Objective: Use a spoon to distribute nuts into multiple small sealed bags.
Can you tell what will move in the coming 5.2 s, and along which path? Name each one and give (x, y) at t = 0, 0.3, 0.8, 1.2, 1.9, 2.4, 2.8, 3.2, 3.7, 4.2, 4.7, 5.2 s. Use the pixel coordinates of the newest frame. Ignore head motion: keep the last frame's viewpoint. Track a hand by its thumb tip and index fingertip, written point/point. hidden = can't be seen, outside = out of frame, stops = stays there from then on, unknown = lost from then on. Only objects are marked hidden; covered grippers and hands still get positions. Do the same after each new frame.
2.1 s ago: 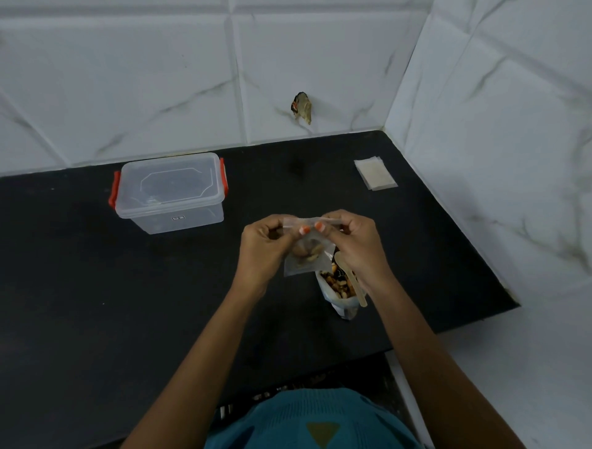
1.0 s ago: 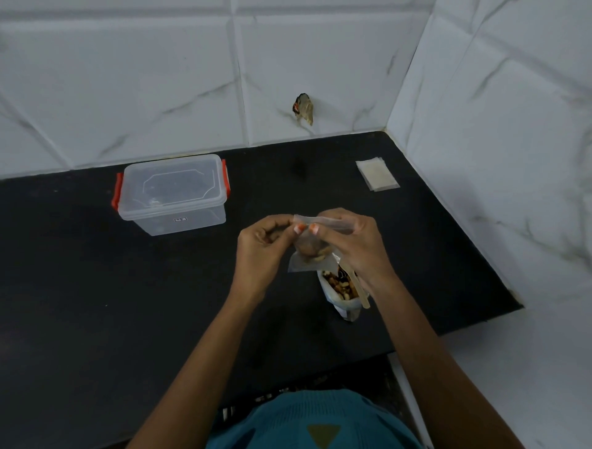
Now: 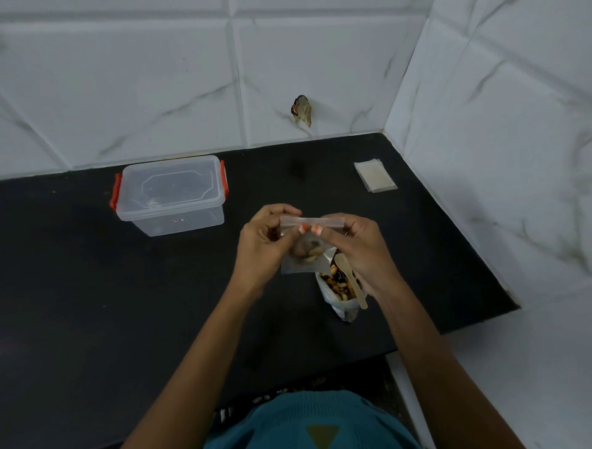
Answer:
small clear zip bag: (309, 245) (306, 241) (301, 240) (311, 235) (311, 227) (302, 199) (289, 189) (271, 188) (275, 180) (270, 184) stops
left hand: (305, 226)/(307, 219) (301, 225)/(303, 222) (306, 224)/(300, 212) (302, 224)/(303, 210) (302, 214)/(302, 201) (291, 194)/(291, 176) (272, 183)/(279, 177) (263, 180)/(261, 172) (278, 172)/(279, 165) (359, 173)/(358, 175) (367, 168)/(363, 172) (365, 162)/(366, 163)
right hand: (313, 229)/(309, 223) (322, 222)/(316, 216) (319, 225)/(314, 215) (332, 213)/(328, 208) (329, 203)/(325, 199) (318, 182)/(317, 176) (304, 172)/(306, 166) (284, 177)/(280, 173) (309, 172)/(303, 169) (382, 172)/(384, 167) (380, 176)/(385, 171) (388, 162)/(388, 159)

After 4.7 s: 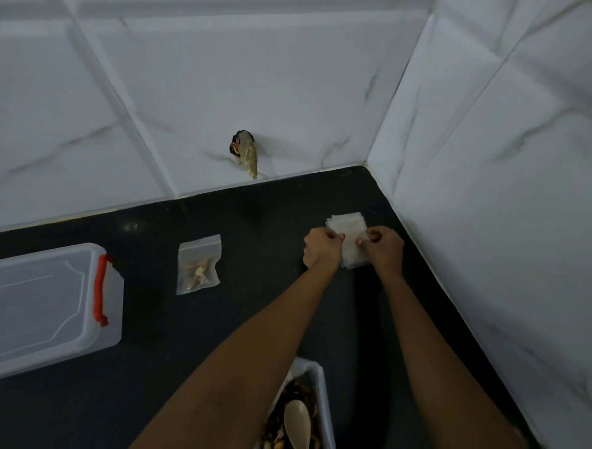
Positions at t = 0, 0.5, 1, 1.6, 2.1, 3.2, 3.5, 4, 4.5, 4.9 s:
small clear zip bag: (351, 238) (353, 237) (292, 351) outside outside outside outside outside outside outside
small wooden spoon: (298, 429) (298, 429) (298, 429) (298, 429) hidden hidden hidden hidden (311, 432) (321, 418)
left hand: (341, 232)/(336, 234) (336, 235)/(338, 236) (272, 339)/(271, 321) outside outside outside outside outside outside outside
right hand: (360, 240)/(367, 231) (370, 236)/(370, 228) (313, 351)/(313, 336) outside outside outside outside outside outside outside

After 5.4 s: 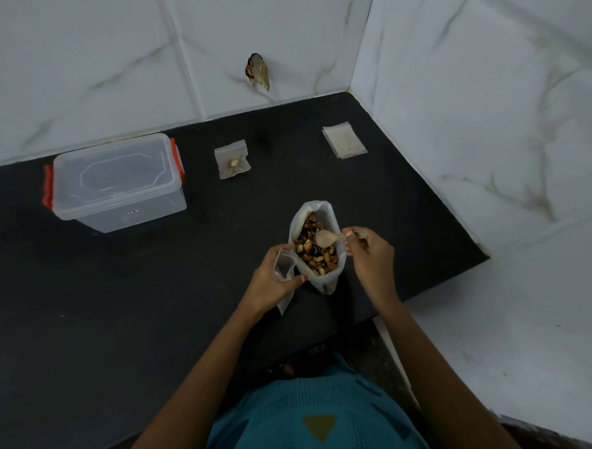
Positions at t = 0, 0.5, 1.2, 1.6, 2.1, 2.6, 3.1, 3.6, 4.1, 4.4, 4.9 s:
small clear zip bag: (285, 274) (289, 276) (290, 276) (289, 275) (288, 275) (280, 270) (288, 251) (291, 243) (293, 242) (293, 246) (292, 267)
small wooden spoon: (339, 238) (329, 244) (328, 245) (322, 247) (323, 252) (336, 248) (335, 235) (312, 246) (321, 239) (346, 231) (352, 253)
left hand: (305, 274)/(296, 245) (308, 275)/(301, 248) (310, 278)/(302, 246) (309, 278)/(297, 242) (306, 279)/(293, 240) (300, 273)/(285, 246) (309, 263)/(290, 232) (317, 249)/(293, 226) (316, 249)/(293, 226) (314, 256)/(293, 230) (312, 270)/(293, 245)
right hand: (349, 231)/(343, 230) (330, 241)/(328, 236) (344, 240)/(336, 244) (332, 243)/(325, 253) (339, 247)/(330, 251) (356, 246)/(346, 246) (357, 231)/(346, 230) (312, 251)/(308, 245) (330, 242)/(325, 228) (369, 230)/(359, 225) (351, 255)/(347, 245)

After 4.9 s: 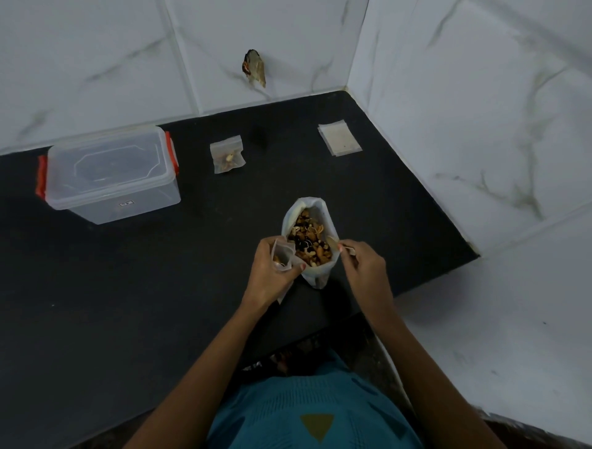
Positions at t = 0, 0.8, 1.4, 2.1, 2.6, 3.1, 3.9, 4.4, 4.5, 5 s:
small clear zip bag: (283, 260) (286, 264) (283, 254) (286, 242) (279, 247) (281, 258) (277, 257) (282, 239) (282, 236) (277, 233)
small wooden spoon: (342, 247) (339, 245) (340, 234) (292, 245) (337, 228) (327, 233) (337, 235) (320, 224) (309, 227) (282, 235)
left hand: (303, 264)/(285, 239) (303, 268)/(288, 241) (303, 264)/(284, 232) (315, 253)/(287, 225) (301, 257)/(279, 230) (302, 263)/(285, 235) (299, 263)/(279, 233) (305, 251)/(281, 222) (306, 249)/(281, 220) (306, 243)/(280, 216)
right hand: (342, 249)/(338, 239) (357, 242)/(348, 241) (366, 234)/(355, 231) (309, 254)/(304, 239) (356, 226)/(351, 220) (333, 235)/(330, 227) (358, 235)/(350, 234) (348, 221)/(336, 218) (334, 225)/(326, 221) (298, 245)/(296, 232)

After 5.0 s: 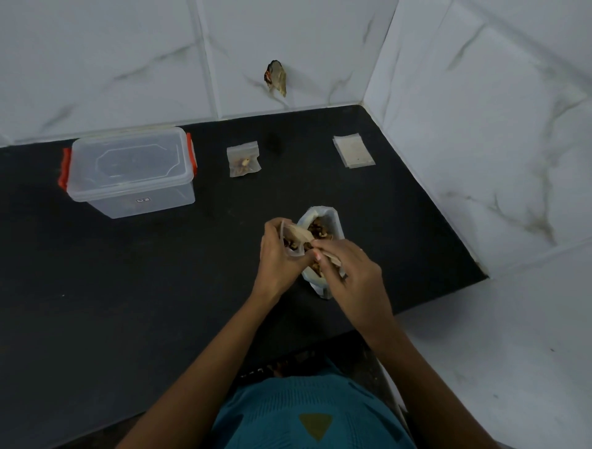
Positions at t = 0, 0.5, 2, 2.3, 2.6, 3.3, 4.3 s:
small clear zip bag: (292, 240) (301, 243) (290, 244) (294, 237) (308, 232) (308, 229) (311, 228)
small wooden spoon: (314, 243) (313, 255) (332, 253) stops
left hand: (321, 252)/(296, 223) (324, 255)/(304, 227) (315, 255)/(292, 225) (327, 245)/(299, 218) (297, 213)/(306, 205) (288, 209)/(295, 200) (295, 210)/(299, 201)
right hand: (316, 253)/(313, 240) (311, 259)/(305, 248) (339, 258)/(337, 250) (302, 268)/(303, 236) (317, 234)/(316, 227) (328, 216)/(326, 209) (320, 209)/(316, 204)

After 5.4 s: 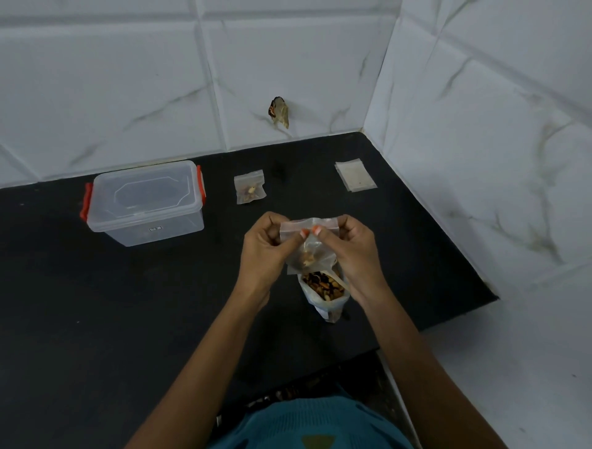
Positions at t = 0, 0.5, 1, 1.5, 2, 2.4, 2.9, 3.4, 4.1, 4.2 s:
small clear zip bag: (310, 245) (309, 225) (303, 185) (297, 177) stops
small clear zip bag: hidden hidden hidden hidden hidden (353, 174) (354, 175) (358, 168) (340, 176) (334, 188)
left hand: (305, 231)/(298, 228) (299, 214)/(298, 206) (297, 199)/(280, 181) (291, 185)/(294, 178) (290, 184)/(289, 179) (338, 176)/(338, 175) (352, 172)/(344, 174) (350, 173)/(345, 169) (336, 173)/(332, 168) (329, 186)/(328, 180)
right hand: (312, 229)/(316, 228) (326, 211)/(324, 209) (314, 189)/(317, 167) (309, 176)/(306, 172) (318, 174)/(315, 171) (363, 172)/(364, 169) (365, 177)/(368, 172) (369, 170)/(371, 166) (357, 177)/(359, 168) (350, 189)/(350, 182)

